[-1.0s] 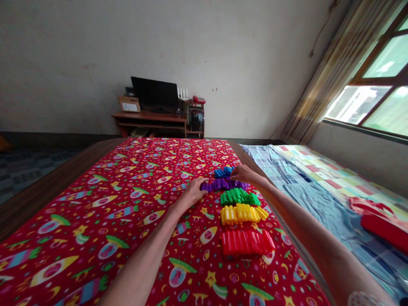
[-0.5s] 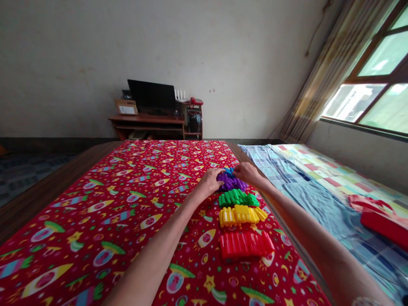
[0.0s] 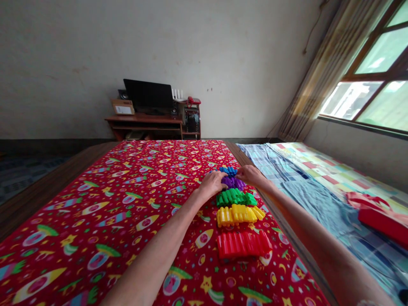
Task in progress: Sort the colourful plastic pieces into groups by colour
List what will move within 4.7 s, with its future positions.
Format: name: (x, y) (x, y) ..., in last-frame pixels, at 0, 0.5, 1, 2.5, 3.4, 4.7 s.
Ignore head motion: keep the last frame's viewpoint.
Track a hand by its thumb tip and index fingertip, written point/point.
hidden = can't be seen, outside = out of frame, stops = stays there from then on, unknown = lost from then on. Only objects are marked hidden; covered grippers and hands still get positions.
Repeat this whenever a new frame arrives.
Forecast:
bunch of purple plastic pieces: (233, 183) (225, 184) (218, 186) (227, 184) (226, 184) (231, 184)
left hand: (226, 186)/(228, 177) (203, 179)/(209, 174) (201, 190)/(204, 177) (213, 190)/(216, 178) (214, 190)/(216, 178) (224, 189)/(229, 181)
right hand: (237, 177)/(237, 176) (234, 179)/(235, 177) (220, 177)/(222, 175) (235, 175)/(240, 179) (228, 179)/(232, 180) (234, 183)/(241, 185)

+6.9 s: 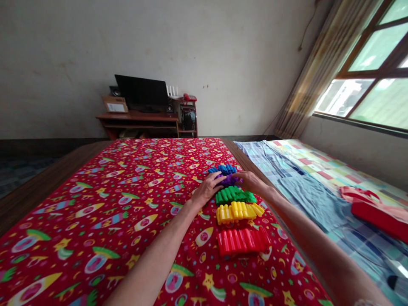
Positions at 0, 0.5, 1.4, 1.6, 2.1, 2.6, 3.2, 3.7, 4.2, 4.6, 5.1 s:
left hand: (222, 186)/(226, 178) (222, 185)/(227, 177) (213, 177)/(219, 170) (215, 181)/(216, 176) (214, 188)/(211, 185) (212, 180)/(207, 183) (210, 178)/(202, 188) (210, 178)/(201, 188) (202, 178)/(198, 190) (169, 226)/(166, 239) (143, 302)/(149, 304)
right hand: (235, 182)/(231, 182) (234, 172)/(236, 177) (243, 184)/(237, 183) (244, 185)/(238, 181) (247, 180)/(245, 182) (243, 181)/(243, 179) (237, 176)/(238, 179) (237, 177)/(236, 179) (249, 174)/(248, 179) (256, 268)/(261, 280) unknown

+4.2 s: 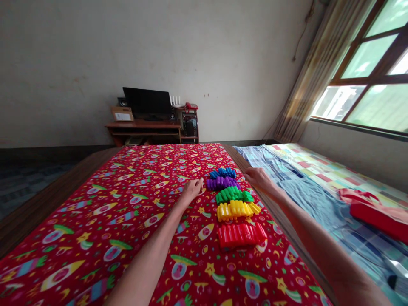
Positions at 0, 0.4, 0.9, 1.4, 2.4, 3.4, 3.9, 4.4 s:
green plastic piece: hidden hidden hidden hidden (248, 195) (247, 188) (243, 192) (237, 190)
left hand: (204, 180)/(201, 191) (176, 221)/(173, 233) (155, 282)/(160, 287) (152, 283)/(160, 283) (151, 284)/(160, 278) stops
right hand: (246, 176)/(246, 181) (248, 248)/(253, 261) unknown

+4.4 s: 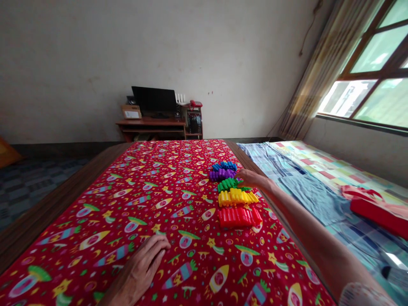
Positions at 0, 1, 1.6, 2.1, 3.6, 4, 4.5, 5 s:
bunch of purple plastic pieces: (222, 175) (222, 175) (222, 175) (222, 175) (222, 175) (202, 178) (197, 184) hidden
bunch of green plastic pieces: (231, 184) (231, 184) (231, 184) (231, 184) (231, 184) (207, 191) (202, 194) hidden
bunch of yellow plastic pieces: (237, 197) (237, 197) (237, 197) (237, 197) (237, 197) (215, 203) (212, 209) hidden
bunch of red plastic pieces: (240, 218) (240, 218) (240, 218) (240, 218) (240, 218) (224, 221) hidden hidden
right hand: (239, 186)/(234, 181) (253, 171)/(254, 177) (290, 155)/(281, 168) (289, 164)/(282, 175) (255, 166)/(240, 169) (225, 168)/(211, 170) (226, 157)/(225, 164) (178, 174)/(172, 182)

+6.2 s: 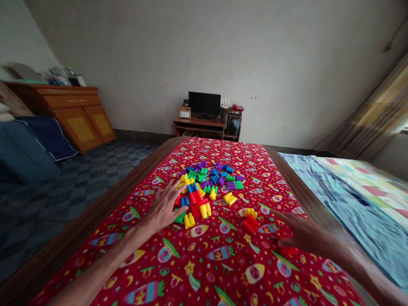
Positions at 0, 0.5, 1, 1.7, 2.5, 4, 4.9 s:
pile of colourful plastic pieces: (207, 187) (205, 191) (198, 194) (186, 207) (186, 208) (194, 219) (201, 213)
left hand: (187, 205)/(186, 186) (193, 199)/(191, 181) (201, 163)/(202, 162) (186, 265)/(200, 232) (165, 183)/(167, 178) (171, 257)/(164, 204) (185, 186)/(191, 183)
right hand: (279, 239)/(268, 212) (215, 197)/(211, 183) (219, 164)/(216, 164) unknown

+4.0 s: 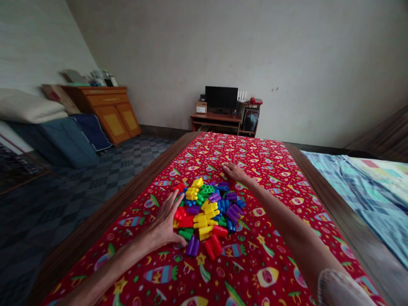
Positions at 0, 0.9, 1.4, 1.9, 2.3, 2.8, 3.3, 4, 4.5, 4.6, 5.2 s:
purple plastic piece: hidden hidden hidden hidden hidden hidden hidden (263, 192) (282, 173) (295, 175) (296, 174)
pile of colourful plastic pieces: (207, 212) (214, 208) (226, 210) (224, 206) (229, 204) (229, 214) (237, 213) (233, 204) stops
left hand: (185, 245)/(180, 196) (200, 180)/(205, 178) (211, 274)/(222, 230) (194, 201)/(197, 185) (216, 203)/(215, 185) (226, 174)/(233, 178) (236, 263)/(255, 241) (224, 180)/(229, 178) (213, 180)/(216, 178) stops
right hand: (222, 165)/(221, 169) (222, 231)/(215, 210) (264, 225)/(262, 201) (244, 263)/(231, 235) (245, 204)/(241, 191) (247, 198)/(243, 197) (252, 186)/(249, 177) (261, 183)/(260, 185) (283, 176)/(279, 174) (294, 176)/(291, 175) (244, 178)/(241, 177)

